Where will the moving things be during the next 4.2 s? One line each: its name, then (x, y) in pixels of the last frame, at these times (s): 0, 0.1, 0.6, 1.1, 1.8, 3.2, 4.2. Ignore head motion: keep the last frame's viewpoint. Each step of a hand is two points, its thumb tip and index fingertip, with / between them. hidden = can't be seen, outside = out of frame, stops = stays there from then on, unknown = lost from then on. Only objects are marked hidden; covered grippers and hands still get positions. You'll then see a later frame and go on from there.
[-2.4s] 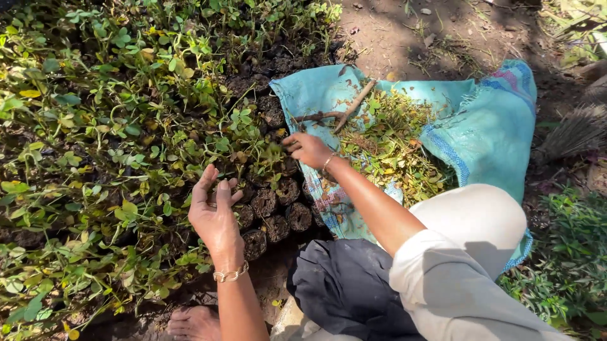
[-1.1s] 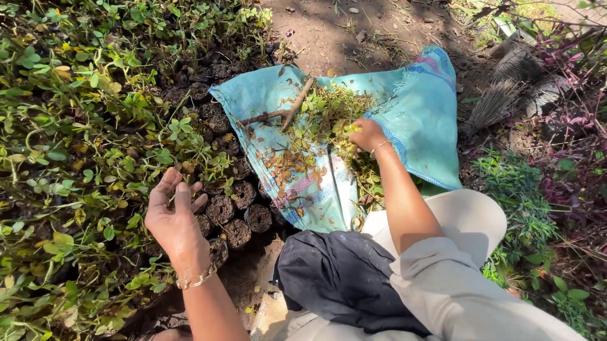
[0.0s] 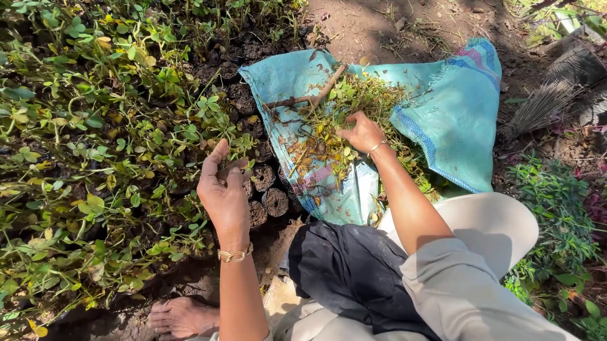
small bunch of green stem cuttings: hidden hidden hidden hidden hidden (324, 117) (278, 151)
left hand: (234, 168)/(223, 143) (235, 166)/(224, 141) (252, 168)/(246, 149) (267, 169)/(268, 151) (272, 184)/(277, 177) (270, 166)/(270, 161) (272, 170)/(271, 164)
right hand: (339, 131)/(351, 120) (340, 140)/(347, 129) (377, 81)/(367, 72) (332, 119)/(323, 116) (357, 154)/(342, 140) (322, 113)/(326, 120) (296, 163)/(284, 140)

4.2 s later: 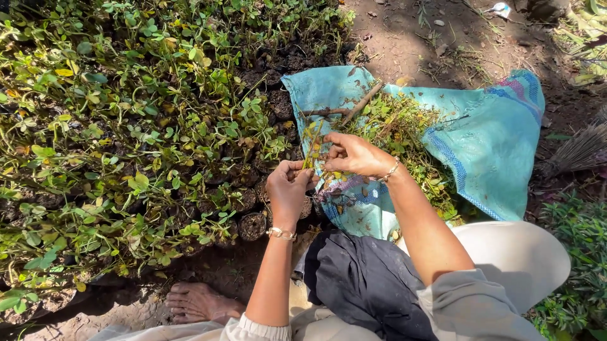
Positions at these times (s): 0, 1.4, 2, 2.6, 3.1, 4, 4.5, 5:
small bunch of green stem cuttings: (314, 154) (317, 161) (305, 159) (305, 164) (294, 151) (287, 145) stops
left hand: (306, 170)/(305, 166) (312, 174)/(313, 172) (301, 175)/(300, 166) (300, 181)/(299, 177) (294, 170)/(291, 166) (289, 164)/(284, 157) stops
right hand: (329, 167)/(320, 145) (322, 146)/(321, 149) (299, 151)/(303, 154) (332, 154)/(339, 161) (383, 128)/(383, 126) (401, 117)/(397, 109) (350, 159)/(355, 152) (382, 138)/(381, 135)

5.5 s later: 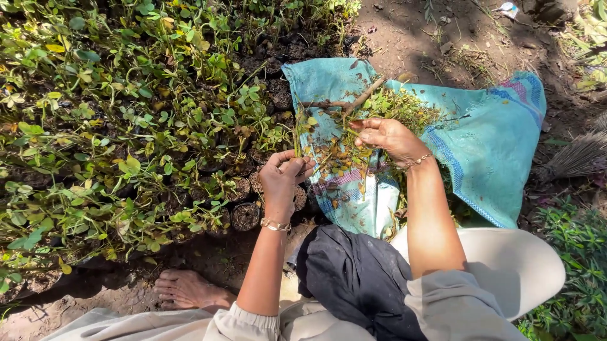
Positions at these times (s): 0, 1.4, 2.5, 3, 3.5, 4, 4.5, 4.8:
small bunch of green stem cuttings: (299, 135) (293, 140) (254, 166) (265, 161) (270, 158) hidden hidden hidden
left hand: (298, 160)/(295, 153) (287, 159)/(286, 149) (196, 154)/(186, 142) (209, 151)/(201, 137) (235, 148)/(231, 135) (291, 127)/(290, 114) (290, 142)/(290, 132) (292, 143)/(292, 133)
right hand: (359, 138)/(351, 129) (286, 147)/(294, 152) (261, 176)/(263, 172) (268, 177)/(272, 171) (321, 143)/(315, 142) (403, 145)/(403, 147) (343, 146)/(348, 127) (427, 170)/(423, 177)

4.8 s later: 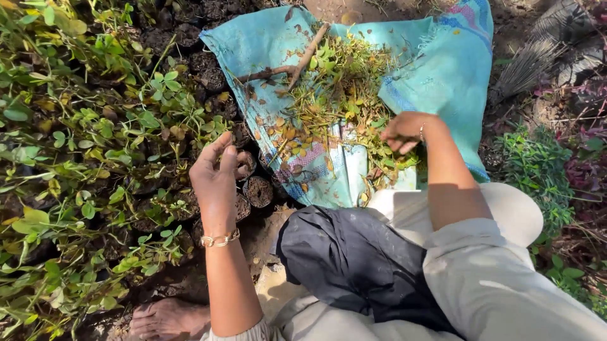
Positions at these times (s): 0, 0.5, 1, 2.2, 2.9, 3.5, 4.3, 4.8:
large clump of leafy cuttings: (391, 156) (392, 137) (449, 74) (332, 108) stops
bunch of cuttings with yellow and green leaves: hidden hidden hidden (389, 50) (297, 160) (274, 149) (284, 128) (263, 131)
left hand: (230, 150)/(227, 137) (225, 145)/(223, 133) (231, 145)/(227, 131) (222, 156)/(220, 141) (283, 183)/(292, 174) (274, 166)/(283, 162) (282, 157)/(282, 148) (273, 163)/(271, 155)
right hand: (386, 132)/(383, 140) (392, 121)/(405, 127) (484, 72)/(484, 61) (375, 60)/(384, 57) (314, 173)/(304, 154) (377, 87)/(374, 93) (293, 140)/(296, 140) (329, 109)/(334, 105)

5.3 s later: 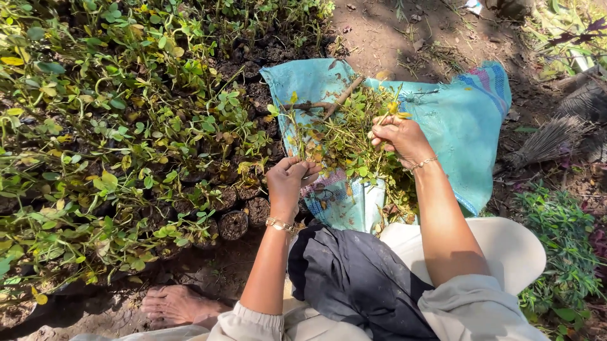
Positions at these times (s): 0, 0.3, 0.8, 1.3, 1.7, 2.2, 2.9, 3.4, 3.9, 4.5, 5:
bunch of cuttings with yellow and green leaves: (296, 134) (300, 136) (310, 134) (322, 134) (283, 141) (234, 189) (224, 220) (224, 207) (229, 213) (234, 221) (234, 221)
bunch of thin, sparsely leaved stems: hidden hidden hidden hidden hidden hidden hidden hidden hidden (331, 141) (294, 148)
left hand: (304, 163)/(303, 157) (307, 163)/(306, 157) (310, 164)/(307, 158) (300, 169)/(299, 150) (262, 174)/(263, 147) (141, 176)/(109, 155) (164, 169)/(134, 147) (195, 154)/(176, 132) (274, 153)/(267, 134) (318, 170)/(316, 162) (293, 166)/(299, 162)
right hand: (375, 130)/(376, 124) (323, 147)/(329, 146) (310, 152)/(318, 151) (303, 151)/(305, 151) (275, 154)/(276, 151) (231, 210)/(229, 203) (239, 218)/(230, 218) (233, 217)/(234, 207) (346, 128)/(348, 126) (337, 141)/(335, 140) (363, 143)/(368, 146)

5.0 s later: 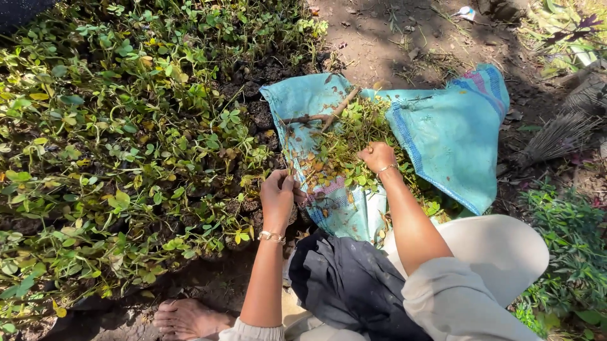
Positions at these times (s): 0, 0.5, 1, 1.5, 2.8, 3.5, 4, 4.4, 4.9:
left hand: (288, 177)/(294, 174) (287, 177)/(291, 171) (275, 171)/(275, 160) (276, 175)/(278, 166) (274, 181)/(272, 173) (284, 177)/(282, 168) (290, 175)/(292, 171) (279, 173)/(277, 168) (284, 176)/(284, 172)
right hand: (359, 152)/(365, 155) (357, 142)/(358, 125) (329, 165)/(320, 148) (340, 131)/(335, 129) (358, 143)/(351, 133) (404, 90)/(402, 97) (322, 125)/(322, 126) (319, 137)/(312, 140) (297, 166)/(298, 167)

